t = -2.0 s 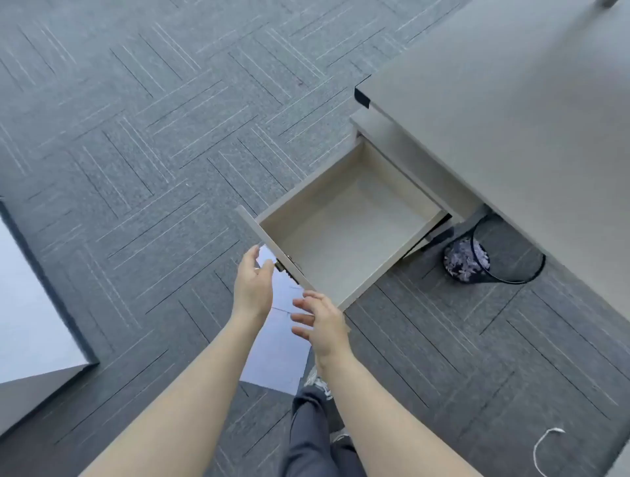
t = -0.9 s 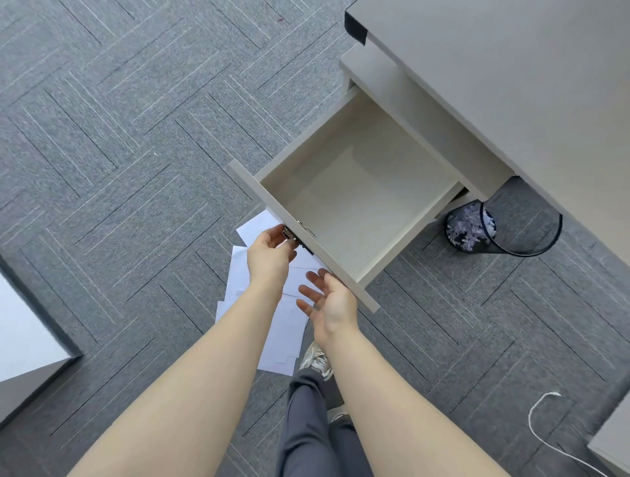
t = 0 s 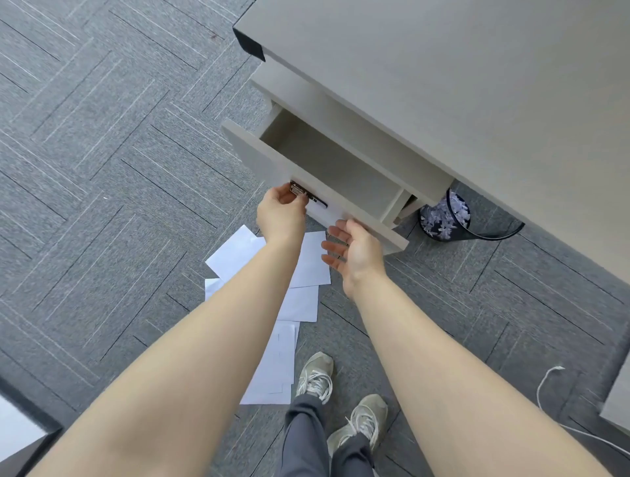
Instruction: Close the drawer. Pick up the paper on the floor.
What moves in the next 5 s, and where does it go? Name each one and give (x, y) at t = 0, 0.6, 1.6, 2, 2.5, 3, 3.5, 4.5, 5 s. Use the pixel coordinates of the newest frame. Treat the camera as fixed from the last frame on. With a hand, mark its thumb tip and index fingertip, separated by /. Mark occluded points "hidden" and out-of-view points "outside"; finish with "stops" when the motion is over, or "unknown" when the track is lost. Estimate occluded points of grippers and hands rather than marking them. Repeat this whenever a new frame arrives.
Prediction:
light wooden drawer with lock: (320, 179) (329, 162) (335, 159) (335, 162) (340, 161) (340, 161) (340, 161) hidden hidden
stack of white paper sheets: (285, 310) (285, 310) (285, 310) (285, 310) (285, 310) (285, 310) (285, 310) (285, 310) (255, 303)
left hand: (306, 196)/(295, 187) (329, 166)/(320, 157) (324, 154)/(312, 162) (320, 153)/(312, 164) (317, 165)/(305, 167) (217, 240)/(224, 239) (236, 327)/(242, 327) (248, 306)/(233, 314) (245, 310)/(237, 310)
right hand: (347, 224)/(335, 225) (373, 189)/(357, 192) (374, 182)/(362, 186) (373, 185)/(362, 186) (354, 189)/(346, 185) (261, 217)/(257, 212) (267, 269)/(263, 260) (274, 255)/(272, 233) (269, 259)/(273, 257)

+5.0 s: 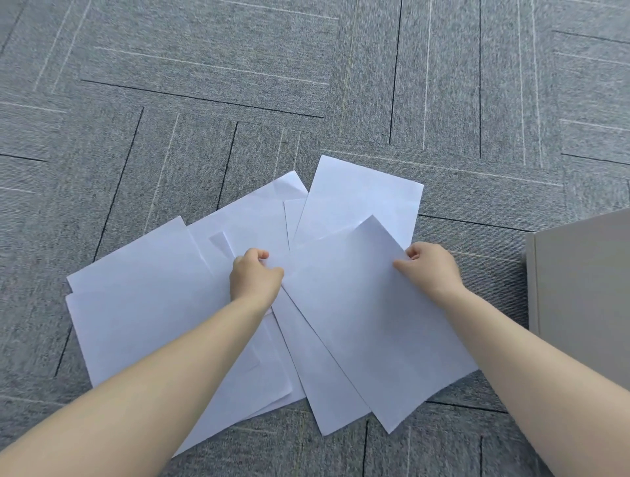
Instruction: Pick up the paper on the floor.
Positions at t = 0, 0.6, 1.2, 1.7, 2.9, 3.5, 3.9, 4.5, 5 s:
stack of white paper sheets: (335, 300) (348, 290) (359, 280) (353, 279) (207, 324) (224, 306) (216, 327) (222, 304) (302, 288)
left hand: (275, 269)/(266, 254) (262, 246)/(258, 237) (306, 255)/(296, 241) (300, 254)/(296, 244) (101, 350)/(102, 358) (117, 332)/(120, 318) (133, 334)/(127, 320) (128, 318)/(115, 310) (210, 253)/(181, 224)
right hand: (396, 263)/(405, 268) (392, 243)/(398, 250) (395, 237)/(405, 240) (378, 247)/(391, 231) (220, 282)/(224, 272) (267, 254)/(258, 246) (240, 295)/(239, 289) (258, 263)/(254, 267) (341, 256)/(337, 252)

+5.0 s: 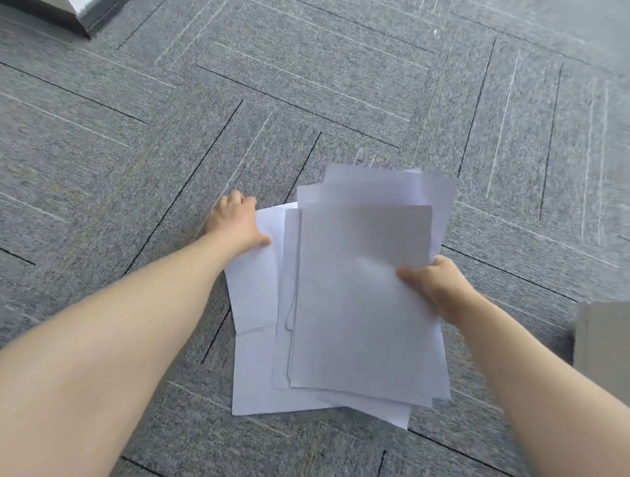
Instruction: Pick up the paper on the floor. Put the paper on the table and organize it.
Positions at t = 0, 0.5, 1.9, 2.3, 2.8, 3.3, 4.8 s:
stack of white paper sheets: (364, 293) (370, 268) (382, 280) (340, 275) (345, 268) (356, 220) hidden
left hand: (270, 241)/(250, 208) (251, 277)/(243, 280) (196, 254)/(198, 239) (243, 263)/(245, 249) (292, 278)/(290, 262) (308, 241)/(298, 222) unknown
right hand: (397, 276)/(395, 271) (414, 259)/(417, 251) (449, 273)/(448, 269) (418, 272)/(418, 266) (394, 266)/(389, 258) (404, 224)/(403, 212) unknown

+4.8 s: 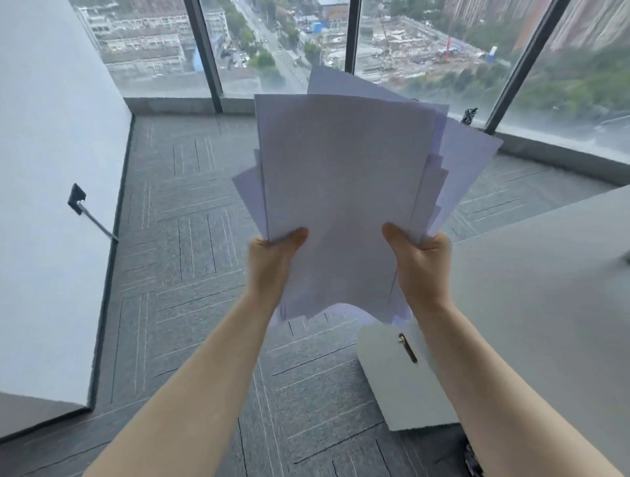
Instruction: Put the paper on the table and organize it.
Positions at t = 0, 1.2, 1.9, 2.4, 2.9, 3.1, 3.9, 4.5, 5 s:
stack of white paper sheets: (349, 202) outside outside outside outside outside outside outside outside
left hand: (308, 235)/(307, 236) (584, 304)/(569, 288) (582, 314)/(594, 313) outside (601, 286)/(589, 280) (559, 266)/(557, 251) (572, 294)/(578, 280) (595, 257)/(584, 268) (600, 251)/(588, 258)
right hand: (388, 228)/(390, 242) outside outside outside outside outside outside outside outside

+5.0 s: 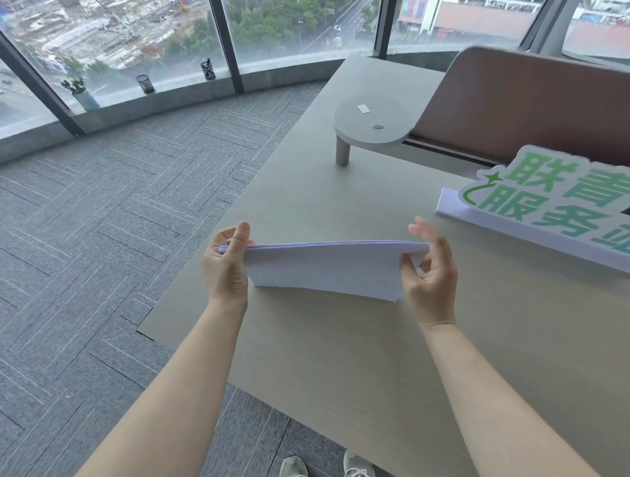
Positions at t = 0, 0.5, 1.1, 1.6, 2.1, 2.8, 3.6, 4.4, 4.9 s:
stack of white paper sheets: (327, 269) (334, 267) (337, 260) (326, 252) (335, 244) (317, 261) (294, 256) (293, 244) (293, 243)
left hand: (245, 221)/(246, 229) (272, 260)/(268, 248) (283, 278)/(282, 271) (280, 275)/(277, 271) (298, 276)/(295, 273) (249, 276)/(256, 265) (237, 265)/(245, 258) (237, 252)/(238, 249) (234, 251)/(231, 246)
right hand: (408, 258)/(414, 222) (401, 264)/(401, 253) (395, 279)/(389, 272) (422, 246)/(423, 247) (373, 274)/(368, 273) (363, 276)/(358, 281) (329, 264)/(329, 272) (329, 251)/(336, 255) (330, 245)/(337, 257)

